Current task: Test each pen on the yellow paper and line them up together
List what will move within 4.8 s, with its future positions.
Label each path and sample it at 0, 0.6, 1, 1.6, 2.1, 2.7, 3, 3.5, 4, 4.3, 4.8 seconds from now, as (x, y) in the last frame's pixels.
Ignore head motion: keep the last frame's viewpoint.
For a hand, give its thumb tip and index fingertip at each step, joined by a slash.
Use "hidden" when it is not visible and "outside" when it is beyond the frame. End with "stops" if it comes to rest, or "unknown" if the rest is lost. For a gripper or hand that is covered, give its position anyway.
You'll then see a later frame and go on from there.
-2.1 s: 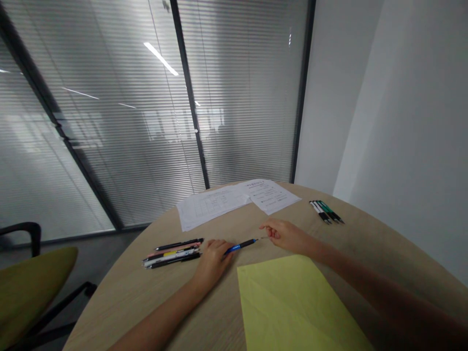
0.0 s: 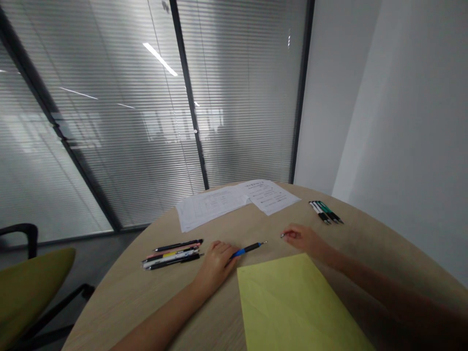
blue pen with black grip: (247, 250) (250, 253) (252, 257) (253, 259) (254, 262) (256, 263) (255, 262) (255, 263) (256, 263) (255, 262) (257, 265)
small silver pen tip cone: (282, 236) (274, 245) (274, 251) (273, 253) (273, 257) hidden hidden hidden hidden hidden hidden
left hand: (238, 255)/(240, 255) (241, 258)/(243, 256) (243, 261)/(246, 259) (244, 263)/(247, 260) (247, 266)/(250, 264) stops
right hand: (285, 239)/(281, 238) (276, 250)/(273, 248) (276, 256)/(273, 255) (276, 258)/(272, 257) (273, 260)/(271, 264) (275, 253)/(269, 254) (274, 258)/(276, 265) (275, 257)/(276, 265) (275, 258)/(278, 268) (275, 260)/(271, 258) (273, 258)/(284, 275)

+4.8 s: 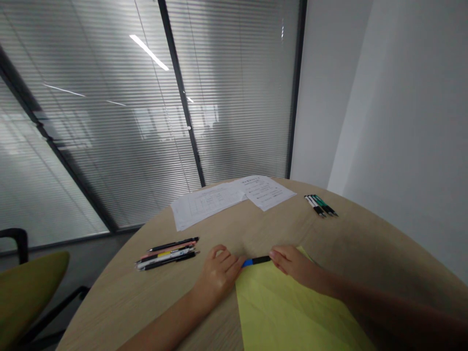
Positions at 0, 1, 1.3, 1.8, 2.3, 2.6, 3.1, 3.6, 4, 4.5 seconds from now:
blue pen with black grip: (253, 261) (278, 222) (287, 225) (294, 226) (307, 224) (307, 225) (307, 224) (309, 226) (295, 221) (292, 250)
yellow paper sheet: (290, 305) (290, 305) (290, 305) (290, 305) (290, 305) (290, 305) (290, 305) (290, 305) (302, 301) (308, 305)
left hand: (243, 263)/(247, 262) (238, 258)/(240, 242) (242, 268)/(245, 249) (247, 290)/(245, 250) unknown
right hand: (269, 253)/(279, 270) (277, 232)/(273, 231) (282, 220)/(280, 221) (291, 211)/(291, 214) (307, 193)/(316, 214) (308, 191)/(316, 215) (307, 192)/(316, 213) (302, 194)/(303, 207) (295, 203)/(289, 219) (266, 252)/(268, 252)

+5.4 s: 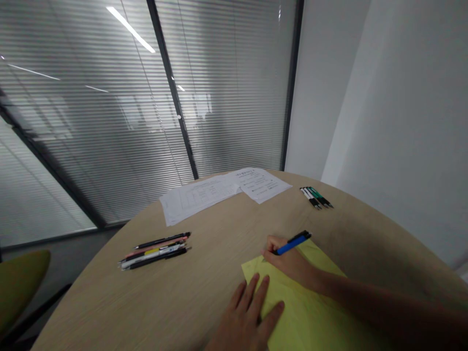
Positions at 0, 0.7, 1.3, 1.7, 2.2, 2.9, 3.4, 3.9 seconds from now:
blue pen with black grip: (287, 247) (287, 248) (288, 251) (296, 239) (301, 229) (309, 217) (309, 215) (317, 200)
yellow paper sheet: (304, 297) (304, 297) (304, 297) (304, 297) (305, 294) (317, 292) stops
left hand: (274, 340)/(283, 305) (274, 340)/(283, 306) (274, 339)/(283, 305) (269, 334)/(282, 304) (265, 337)/(270, 289) (243, 280)/(233, 243) stops
right hand: (265, 252)/(272, 256) (262, 253)/(268, 258) (264, 256)/(270, 260) (268, 236)/(272, 241) unknown

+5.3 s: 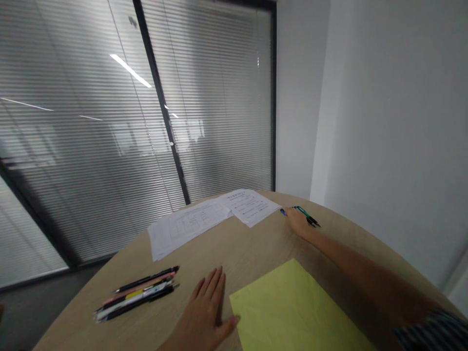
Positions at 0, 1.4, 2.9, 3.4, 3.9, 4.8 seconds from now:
black pen: (147, 280) (147, 280) (147, 280) (149, 280) (151, 271) hidden
left hand: (235, 319)/(230, 276) (234, 318)/(228, 275) (150, 270)/(159, 270) (148, 276)/(148, 281) (160, 272)/(154, 277) unknown

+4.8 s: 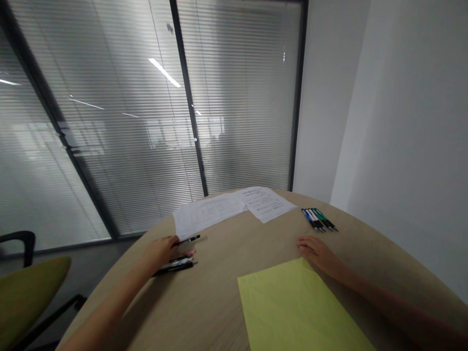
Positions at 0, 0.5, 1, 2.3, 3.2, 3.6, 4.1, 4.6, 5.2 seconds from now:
black pen: hidden hidden (181, 240) (221, 241) (222, 240) (230, 243) (237, 247) (253, 247) (293, 232)
right hand: (302, 248)/(297, 247) (301, 248)/(296, 248) (301, 248)/(296, 248) (302, 248)/(297, 247) (302, 249)/(297, 248) (298, 248)/(292, 247) (250, 274)/(258, 278) (256, 266)/(261, 272) (276, 241)/(275, 240)

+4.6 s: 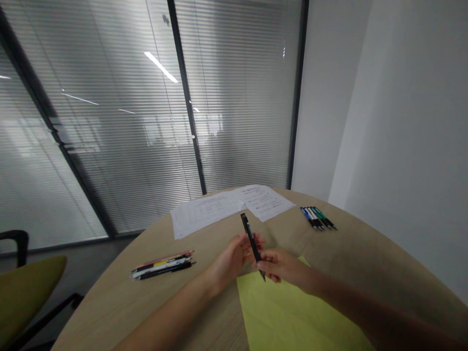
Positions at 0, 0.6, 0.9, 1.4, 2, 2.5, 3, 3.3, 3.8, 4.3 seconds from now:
black pen: (253, 247) (293, 231) (292, 232) (293, 237) (290, 255) (286, 261) (285, 259) (283, 261) (284, 261) (287, 256)
left hand: (246, 232)/(259, 237) (245, 258)/(247, 242) (249, 259)/(253, 254) (248, 258)/(252, 259) (253, 272)/(253, 254) (254, 275)/(253, 253) stops
right hand: (255, 265)/(261, 271) (275, 240)/(274, 239) (276, 241)/(274, 239) (273, 243)/(271, 243) (265, 253)/(267, 264) (264, 266)/(270, 270) (264, 265)/(271, 269) (263, 267)/(271, 270) (264, 265)/(271, 270) (265, 263)/(272, 267)

